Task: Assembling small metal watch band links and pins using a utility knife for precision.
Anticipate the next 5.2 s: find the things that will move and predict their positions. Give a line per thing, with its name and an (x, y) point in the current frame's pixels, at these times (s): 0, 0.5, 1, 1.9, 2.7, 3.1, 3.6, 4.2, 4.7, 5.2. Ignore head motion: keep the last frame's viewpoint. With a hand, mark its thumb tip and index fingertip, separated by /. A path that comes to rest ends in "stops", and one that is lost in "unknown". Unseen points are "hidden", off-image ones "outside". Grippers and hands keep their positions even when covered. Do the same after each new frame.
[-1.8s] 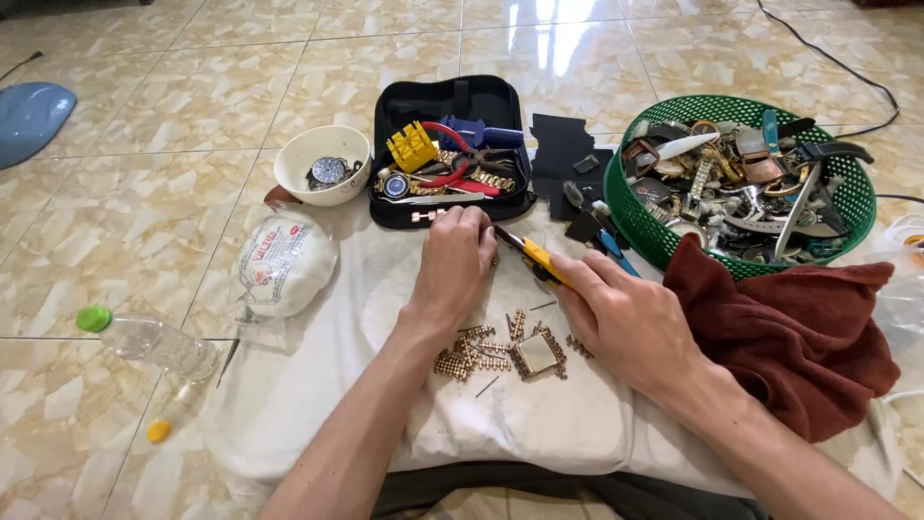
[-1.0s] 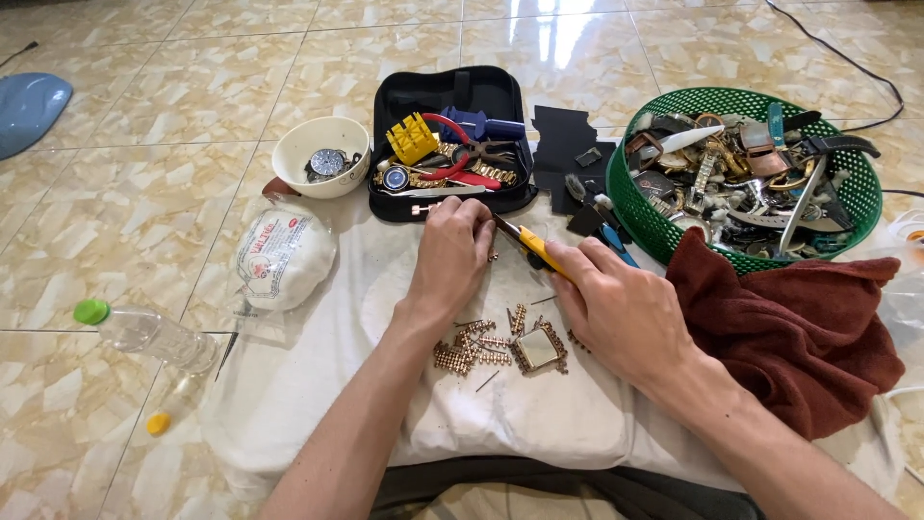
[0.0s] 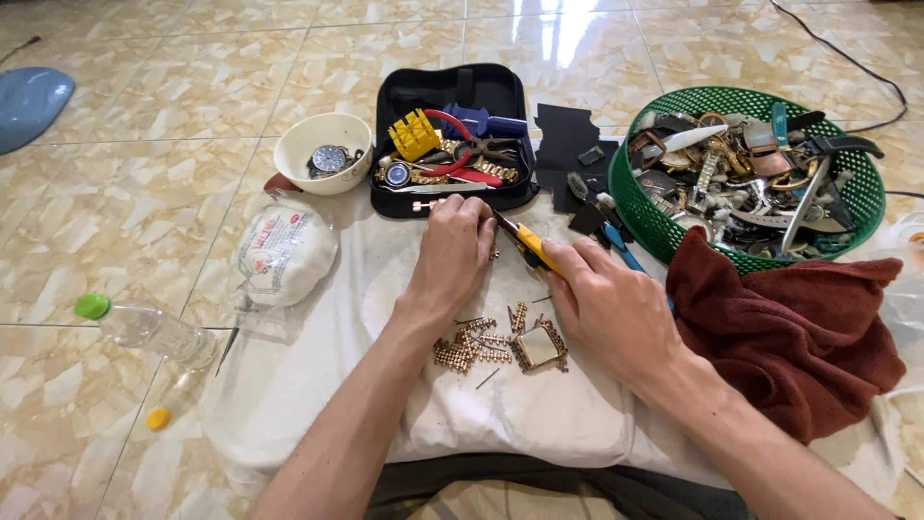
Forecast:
yellow utility knife: (544, 253) (547, 256) (551, 249) (549, 249) (547, 248) (547, 251) (546, 252) (545, 254) (570, 239) (593, 226)
right hand: (556, 274)/(547, 250) (561, 272)/(550, 251) (565, 269)/(555, 248) (559, 269)/(549, 248) (557, 265)/(548, 252) (560, 272)/(552, 257) (561, 271)/(553, 259) (562, 278)/(554, 264) (576, 258)/(569, 227) (556, 223)/(548, 202)

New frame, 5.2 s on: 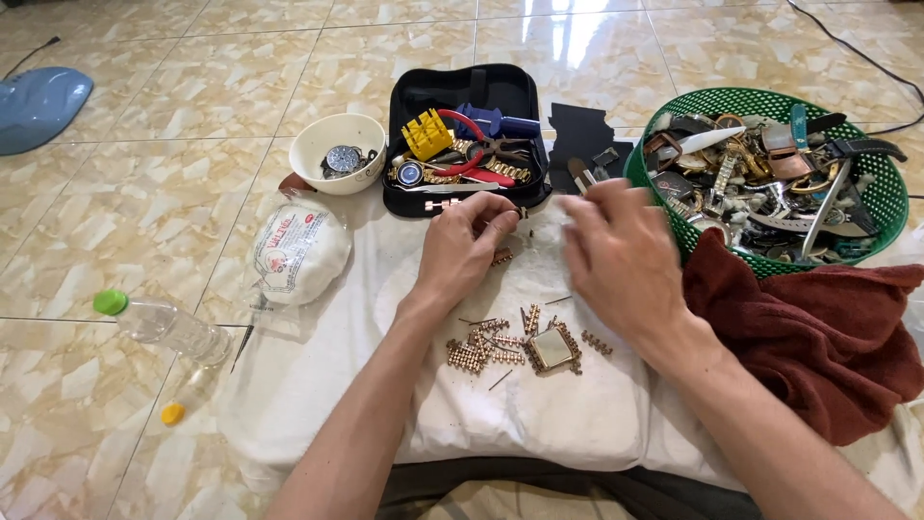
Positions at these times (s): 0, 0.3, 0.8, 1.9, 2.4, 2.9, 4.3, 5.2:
yellow utility knife: (609, 229) (626, 221) stops
right hand: (568, 224)/(561, 202) (529, 235)/(527, 200) (530, 234)/(526, 219) (556, 207)/(542, 216) (539, 228)/(535, 221) (540, 226)/(533, 223) (540, 223)/(541, 223) (541, 236)/(537, 226)

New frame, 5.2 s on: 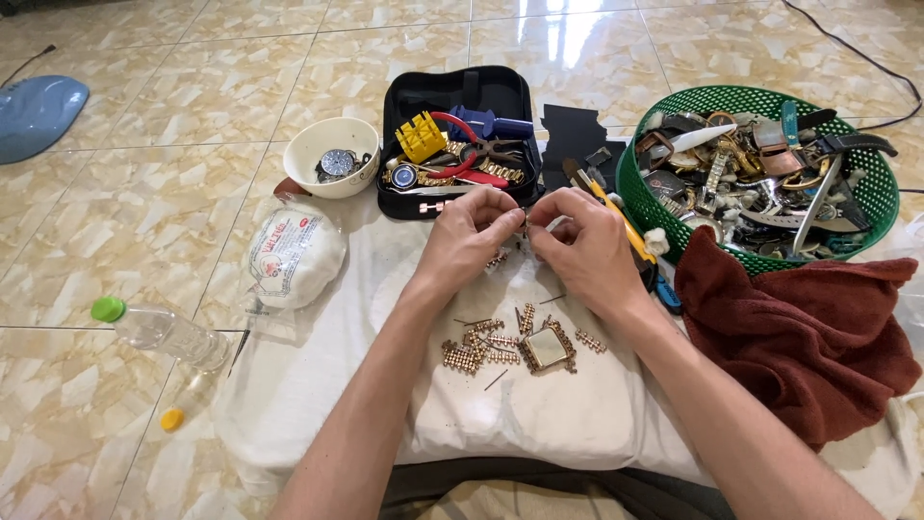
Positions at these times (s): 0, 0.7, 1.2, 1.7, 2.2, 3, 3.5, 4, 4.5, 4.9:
left hand: (520, 218)/(520, 211) (531, 229)/(531, 223) (529, 229)/(527, 227) (530, 236)/(529, 227) (532, 236)/(531, 229) (533, 235)/(533, 228) (537, 230)/(533, 224) (532, 229)/(529, 221) (529, 223)/(524, 214) (527, 223)/(526, 216)

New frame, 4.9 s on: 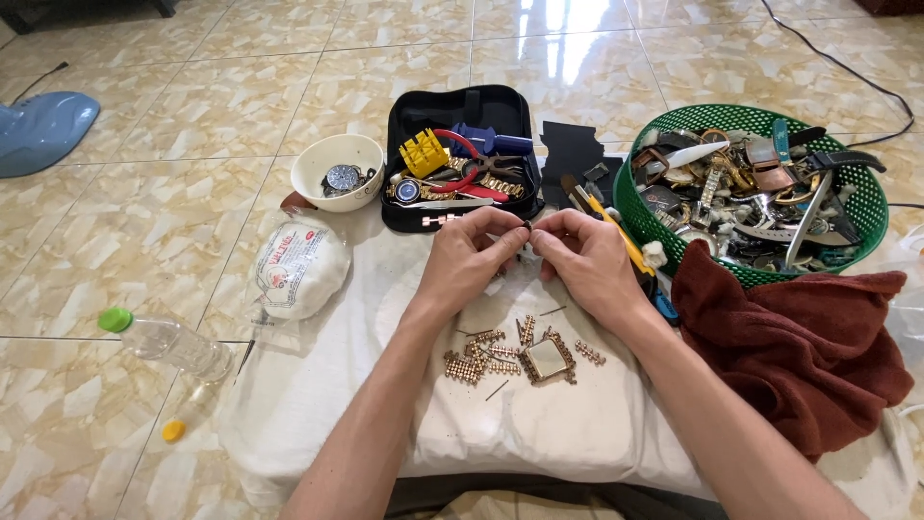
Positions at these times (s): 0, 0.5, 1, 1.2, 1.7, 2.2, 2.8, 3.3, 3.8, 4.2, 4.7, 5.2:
yellow utility knife: (621, 235) (621, 235) (621, 235) (586, 224) (587, 214) (574, 271) (572, 273) (570, 273) (571, 275) (569, 273) (566, 275) (564, 278)
small dark watch band piece: (527, 227) (528, 226) (521, 223) (522, 224) (517, 218) stops
left hand: (526, 235)/(525, 229) (524, 235)/(525, 230) (517, 230)/(518, 224) (518, 232)/(518, 225) (514, 227)/(513, 218) (509, 223)/(509, 217) (508, 229)/(508, 218) (501, 220)/(503, 213) (502, 216)/(502, 207) (510, 221)/(509, 212) stops
right hand: (540, 241)/(530, 233) (538, 240)/(529, 235) (545, 236)/(547, 223) (569, 232)/(584, 202) (587, 221)/(591, 187) (571, 225)/(546, 212) (561, 224)/(541, 214) (560, 225)/(539, 215) (557, 227)/(535, 217) (560, 225)/(539, 214) (550, 234)/(533, 220) (545, 237)/(534, 225)

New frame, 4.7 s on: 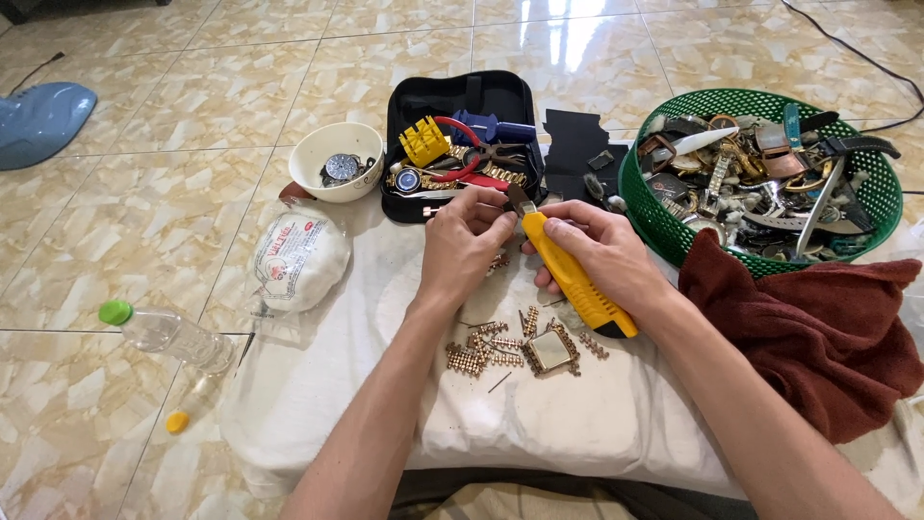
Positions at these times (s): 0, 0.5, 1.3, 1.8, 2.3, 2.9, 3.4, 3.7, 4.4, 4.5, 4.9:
right hand: (552, 225)/(535, 211) (548, 229)/(536, 216) (543, 236)/(535, 230) (539, 237)/(535, 238) (538, 238)/(539, 245) (530, 241)/(535, 249) (528, 245)/(536, 243) (526, 244)/(535, 244) (533, 243)/(536, 249) stops

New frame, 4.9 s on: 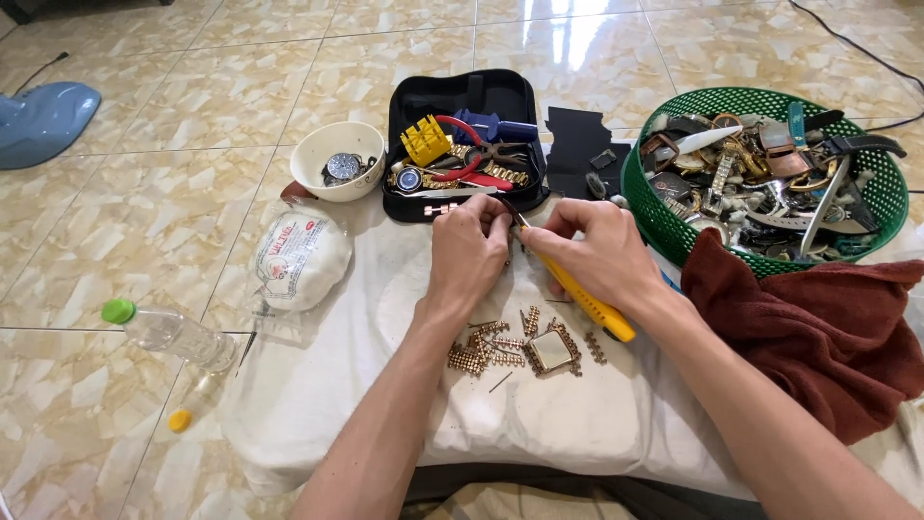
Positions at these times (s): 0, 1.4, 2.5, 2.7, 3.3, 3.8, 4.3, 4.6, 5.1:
yellow utility knife: (572, 279) (572, 278) (568, 274) (566, 274) (575, 275) (572, 279) (580, 273) stops
right hand: (535, 244)/(541, 251) (536, 239)/(543, 249) (525, 234)/(535, 248) (526, 238)/(536, 250) (537, 236)/(547, 252) (538, 238)/(546, 246) (553, 227)/(549, 233) (546, 243)/(561, 220) (558, 243)/(543, 219)

